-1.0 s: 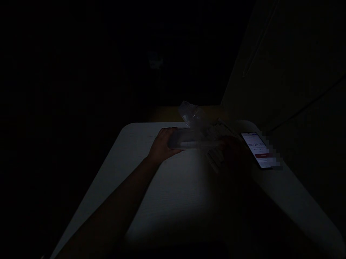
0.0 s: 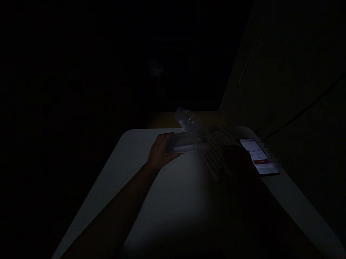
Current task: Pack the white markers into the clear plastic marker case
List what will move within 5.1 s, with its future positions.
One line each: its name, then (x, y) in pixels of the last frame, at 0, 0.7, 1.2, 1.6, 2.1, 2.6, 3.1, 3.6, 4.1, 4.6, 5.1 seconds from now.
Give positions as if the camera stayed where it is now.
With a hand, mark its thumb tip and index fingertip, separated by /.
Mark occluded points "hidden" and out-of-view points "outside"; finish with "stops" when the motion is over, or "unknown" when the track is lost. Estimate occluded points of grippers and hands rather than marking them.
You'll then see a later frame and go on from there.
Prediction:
white marker: hidden hidden (226, 144) (234, 140) (241, 142) (224, 146) (207, 149) (201, 149) (199, 150) (196, 150) (192, 151)
right hand: (227, 150)/(222, 150) (222, 156)/(225, 153) (229, 152)/(227, 148) (242, 142)/(247, 134) (259, 143)/(276, 131) (241, 148)/(250, 132) (230, 150)/(228, 136) (223, 152)/(219, 137) (218, 152)/(218, 147) (218, 154)/(213, 146) (217, 155)/(209, 147)

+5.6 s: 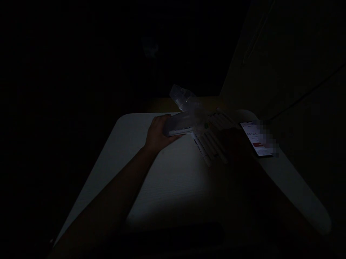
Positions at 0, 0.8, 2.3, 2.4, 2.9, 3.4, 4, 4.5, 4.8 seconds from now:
white marker: hidden hidden (234, 120) (237, 119) (239, 119) (228, 125) (208, 131) (203, 132) (199, 134)
right hand: (217, 132)/(219, 126) (216, 140)/(217, 142) (247, 123)/(251, 116) (249, 123)/(254, 116) (258, 121)/(263, 120) (249, 124)/(252, 120) (238, 129)/(235, 118) (228, 132)/(224, 122) (220, 136)/(216, 126)

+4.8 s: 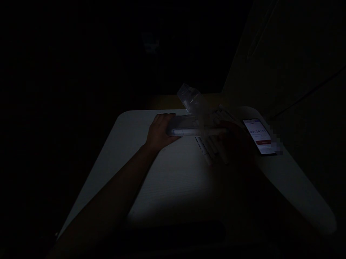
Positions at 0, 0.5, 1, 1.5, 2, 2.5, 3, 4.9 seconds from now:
white marker: (198, 132) (193, 133) (189, 134) (187, 133) stops
right hand: (221, 134)/(216, 123) (215, 137)/(206, 128) (210, 144)/(200, 132) (218, 136)/(211, 124) (211, 139)/(210, 136) (214, 140)/(213, 139) (216, 141)/(215, 139) (221, 135)/(219, 130)

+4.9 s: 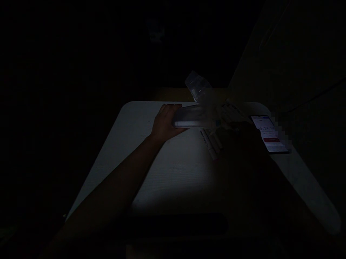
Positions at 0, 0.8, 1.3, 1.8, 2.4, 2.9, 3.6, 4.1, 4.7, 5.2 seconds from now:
white marker: (234, 125) hidden hidden hidden (217, 119) (219, 118) (211, 125) (206, 125) (200, 127) (197, 126)

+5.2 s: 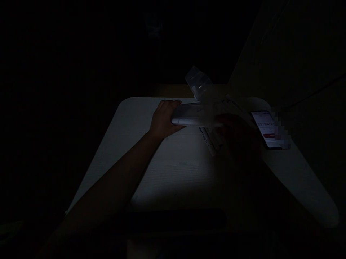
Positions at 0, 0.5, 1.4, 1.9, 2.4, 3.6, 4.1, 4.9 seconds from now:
right hand: (224, 129)/(213, 119) (218, 133)/(209, 116) (208, 141)/(207, 112) (207, 141)/(210, 110) (221, 128)/(226, 112) (214, 134)/(215, 136) (213, 134)/(213, 136) (213, 138)/(215, 138)

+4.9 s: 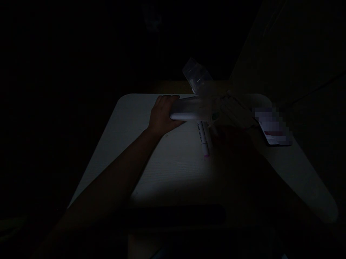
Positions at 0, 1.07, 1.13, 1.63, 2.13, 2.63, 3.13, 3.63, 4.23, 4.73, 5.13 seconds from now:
white marker: (214, 129) (220, 121) (221, 120) (223, 121) (231, 118) (241, 109) (251, 100) (247, 108) (232, 108) (221, 110) (218, 110)

